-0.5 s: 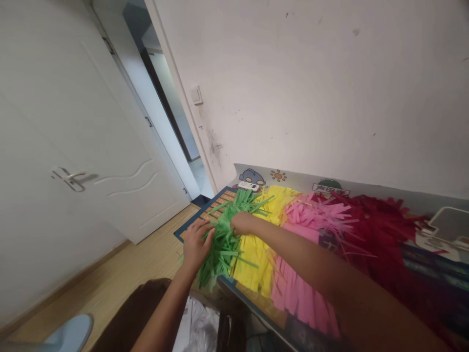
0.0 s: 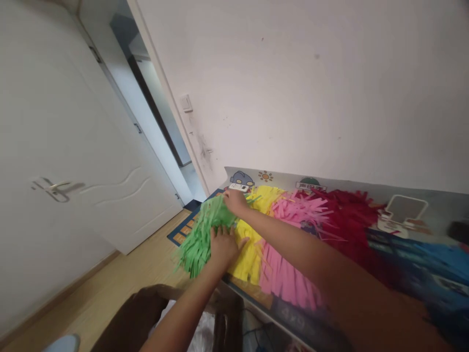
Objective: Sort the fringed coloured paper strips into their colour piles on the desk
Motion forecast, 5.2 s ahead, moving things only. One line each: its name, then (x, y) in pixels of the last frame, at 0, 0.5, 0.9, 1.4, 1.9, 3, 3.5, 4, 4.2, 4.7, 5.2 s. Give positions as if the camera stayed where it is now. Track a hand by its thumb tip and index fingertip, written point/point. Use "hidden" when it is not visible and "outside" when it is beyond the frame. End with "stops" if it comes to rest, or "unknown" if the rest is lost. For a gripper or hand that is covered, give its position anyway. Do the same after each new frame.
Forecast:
green fringed paper strip: (214, 209) (275, 158) (400, 205) (407, 303) (424, 330) outside outside outside outside (426, 340) (424, 341)
left hand: (246, 237)/(233, 227) (239, 233)/(230, 238) (380, 269)/(403, 241) outside (340, 291)/(359, 283) (400, 329)/(393, 329) (395, 328)/(391, 327) outside outside (395, 319)/(384, 327) (390, 316)/(378, 324)
right hand: (220, 198)/(222, 199) (297, 144)/(286, 144) (367, 256)/(361, 261) outside/(464, 335) outside outside outside outside outside outside outside

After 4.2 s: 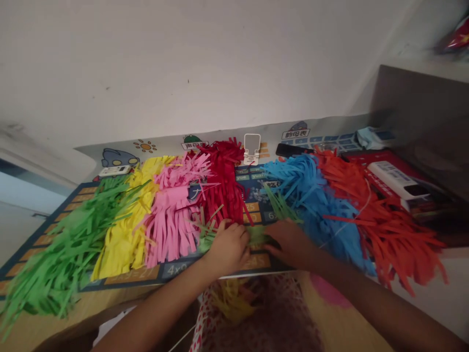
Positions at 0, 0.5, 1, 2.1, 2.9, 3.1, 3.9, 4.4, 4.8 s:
green fringed paper strip: (256, 235) (253, 230) (254, 230) (252, 228) (253, 227) (253, 228) (251, 225) (253, 222) (275, 291)
left hand: (249, 247)/(248, 240) (237, 230)/(235, 237) (238, 228)/(233, 237) (239, 231)/(237, 234) (240, 229)/(245, 228) (249, 231)/(247, 230) (238, 225)/(243, 223) (249, 227)/(248, 230) (235, 276)/(250, 269)
right hand: (267, 242)/(263, 236) (270, 228)/(273, 229) (269, 228)/(275, 230) (266, 229)/(267, 230) (264, 225)/(265, 227) (258, 226)/(261, 229) (265, 221)/(269, 222) (255, 225)/(256, 229) (245, 272)/(250, 272)

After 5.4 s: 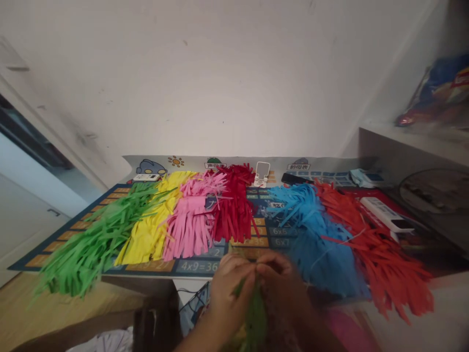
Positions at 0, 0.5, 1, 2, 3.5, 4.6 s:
green fringed paper strip: (254, 308) (240, 285) (239, 278) (255, 267) hidden (240, 294)
white string with coloured paper tassels: (237, 306) (237, 306) (237, 306) (237, 306) hidden (250, 322)
left hand: (256, 271)/(262, 271) (243, 240)/(243, 252) (250, 244)/(253, 247) (259, 259)/(261, 263) unknown
right hand: (256, 267)/(259, 266) (278, 220)/(274, 220) (258, 243)/(256, 244) (266, 259)/(261, 260) (363, 208)/(369, 210) (258, 257)/(254, 258)

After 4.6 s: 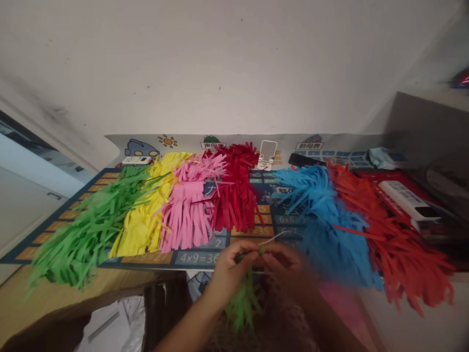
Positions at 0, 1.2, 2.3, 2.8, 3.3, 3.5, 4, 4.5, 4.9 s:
green fringed paper strip: (243, 298) (248, 286) (227, 284) (213, 276) (212, 277) (223, 289) (209, 283) (204, 289) (268, 328)
white string with coloured paper tassels: (253, 308) (248, 306) hidden hidden (246, 289) (242, 292) (239, 291) (240, 303) outside
left hand: (257, 253)/(258, 250) (260, 246)/(256, 251) (249, 309)/(256, 305) (235, 295)/(242, 289) (234, 297)/(239, 288) (238, 314)/(238, 321) (228, 290)/(227, 290) (219, 318)/(214, 327) outside
right hand: (263, 254)/(259, 254) (258, 257)/(265, 271) unknown

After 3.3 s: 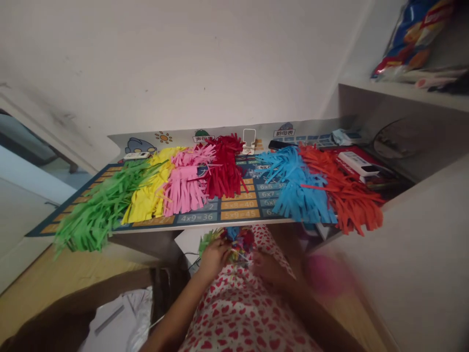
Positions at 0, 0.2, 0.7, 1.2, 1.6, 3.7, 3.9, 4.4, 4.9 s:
green fringed paper strip: (209, 241) (218, 245) (206, 242) (202, 243) (247, 244) (23, 306) hidden hidden hidden
white string with coloured paper tassels: (237, 246) (234, 248) (232, 248) (231, 250) (288, 264) (60, 334) (159, 325) (126, 298) (221, 264)
left hand: (228, 254)/(232, 248) (231, 260)/(231, 267) (222, 244)/(222, 247) (214, 256)/(211, 268) (244, 257)/(237, 266) (110, 270)/(113, 278) (171, 275)/(173, 283) (114, 254)/(107, 262) (216, 248)/(211, 255)
right hand: (250, 261)/(252, 267) (239, 266)/(241, 278) (253, 262)/(250, 263) (264, 253)/(265, 262) (310, 255)/(318, 265) (226, 288)/(237, 295) (197, 282)/(206, 291) unknown

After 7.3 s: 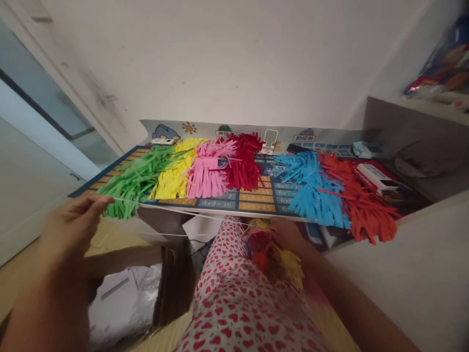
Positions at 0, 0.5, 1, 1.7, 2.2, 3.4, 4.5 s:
green fringed paper strip: (238, 231) (243, 232) (247, 233) (252, 225) (266, 232) hidden hidden
white string with coloured paper tassels: (271, 252) (250, 251) (269, 251) (272, 246) (262, 253) (290, 281) (239, 264)
left hand: (114, 200)/(111, 204) (146, 251)/(147, 250) (240, 245)/(244, 237) (246, 224)/(246, 234) (251, 276)/(252, 286) (311, 280)/(307, 268) (254, 243)/(246, 245)
right hand: (266, 229)/(271, 235) (241, 249)/(246, 251) (294, 240)/(293, 242) (293, 242)/(300, 254) (275, 252)/(272, 268) unknown

